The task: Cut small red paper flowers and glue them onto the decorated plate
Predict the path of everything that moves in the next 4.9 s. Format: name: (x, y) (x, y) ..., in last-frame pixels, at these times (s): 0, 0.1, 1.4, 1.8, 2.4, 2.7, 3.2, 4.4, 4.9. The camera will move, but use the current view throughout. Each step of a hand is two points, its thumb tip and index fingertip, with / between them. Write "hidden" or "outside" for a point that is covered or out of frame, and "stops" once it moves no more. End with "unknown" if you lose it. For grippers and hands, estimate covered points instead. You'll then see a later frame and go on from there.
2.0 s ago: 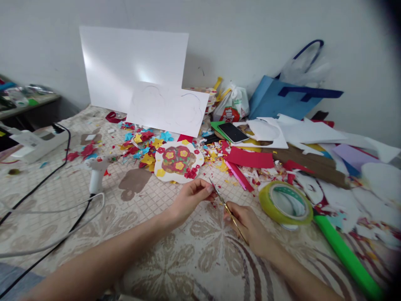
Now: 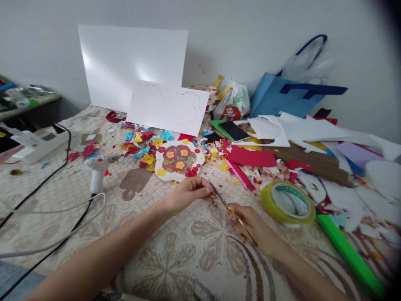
gold-handled scissors: (229, 209) (229, 209) (237, 216) (237, 218) (235, 215) (244, 193) (239, 190) (235, 210) (235, 210)
small red paper flower: (212, 188) (212, 188) (211, 190) (211, 191) (210, 191) (217, 195) (215, 193) (210, 186) (209, 186)
left hand: (214, 190)/(212, 193) (215, 191)/(213, 195) (217, 200)/(216, 203) (218, 201)/(217, 204) (217, 199)/(216, 202) (217, 195)/(216, 198) (218, 196)/(217, 200) (209, 185)/(209, 187) (210, 186)/(208, 188)
right hand: (224, 214)/(236, 227) (224, 216)/(237, 228) (234, 226)/(248, 234) (233, 229)/(249, 236) (231, 226)/(246, 235) (231, 207)/(235, 208) (227, 202)/(224, 197) (233, 218)/(244, 229) (232, 220)/(244, 229)

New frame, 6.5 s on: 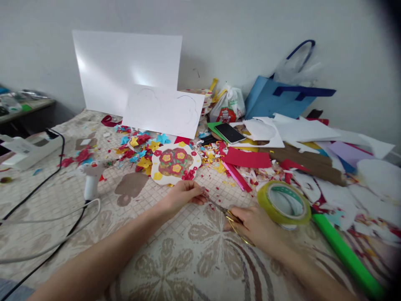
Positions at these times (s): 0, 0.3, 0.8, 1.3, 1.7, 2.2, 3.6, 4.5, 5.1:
left hand: (208, 189)/(203, 195) (204, 183)/(200, 190) (202, 184)/(202, 188) (205, 186)/(206, 187) (206, 189)/(201, 190) (204, 186)/(204, 185) (207, 189)/(207, 189) stops
right hand: (224, 221)/(237, 227) (223, 219)/(237, 228) (226, 212)/(234, 226) (229, 211)/(235, 228) (230, 209)/(234, 228) (230, 217)/(235, 229) (225, 222)/(238, 230) (224, 218)/(235, 228) (225, 221)/(237, 231)

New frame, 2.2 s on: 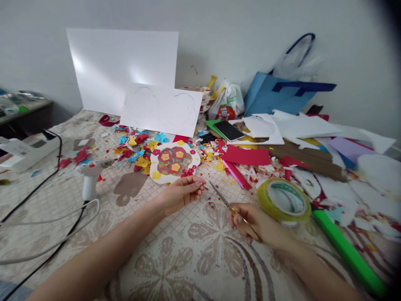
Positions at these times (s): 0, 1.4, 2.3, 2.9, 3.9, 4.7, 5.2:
gold-handled scissors: (231, 209) (229, 211) (226, 209) (230, 210) (229, 211) (228, 211) (233, 199)
right hand: (229, 216)/(235, 227) (224, 220)/(238, 228) (224, 216)/(235, 226) (224, 219)/(237, 229) (223, 218)/(237, 230) (223, 218)/(236, 230) (230, 206)/(240, 209)

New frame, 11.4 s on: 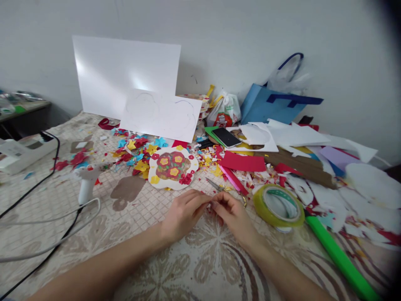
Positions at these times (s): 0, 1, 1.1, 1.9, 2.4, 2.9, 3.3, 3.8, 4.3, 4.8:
left hand: (206, 205)/(214, 202) (207, 201)/(207, 193) (208, 201)/(206, 192) (211, 204)/(212, 194) (213, 206)/(212, 196) (213, 207)/(212, 197) (211, 207)/(211, 197) stops
right hand: (211, 201)/(213, 206) (213, 200)/(214, 205) (213, 201)/(214, 205) (215, 202)/(216, 207) (214, 203)/(216, 208) (214, 204)/(216, 209) (215, 206)/(215, 209) (217, 208)/(215, 209) (215, 206)/(215, 207) (215, 202)/(217, 206)

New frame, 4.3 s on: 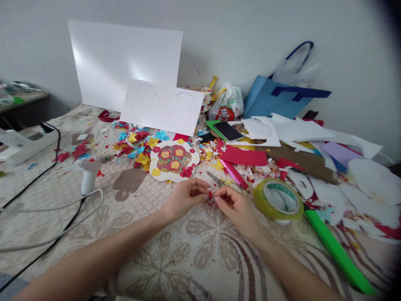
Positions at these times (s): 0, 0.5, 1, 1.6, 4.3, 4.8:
small red paper flower: (211, 196) (212, 194) (197, 164) hidden hidden hidden
left hand: (211, 199)/(209, 189) (212, 197)/(209, 190) (193, 163)/(197, 163) (189, 163)/(193, 162) (153, 165)/(151, 161) (153, 162)/(149, 157)
right hand: (216, 198)/(215, 200) (216, 194)/(217, 198) (217, 193)/(217, 200) (226, 192)/(224, 194) (204, 172)/(203, 166) (198, 163)/(199, 158)

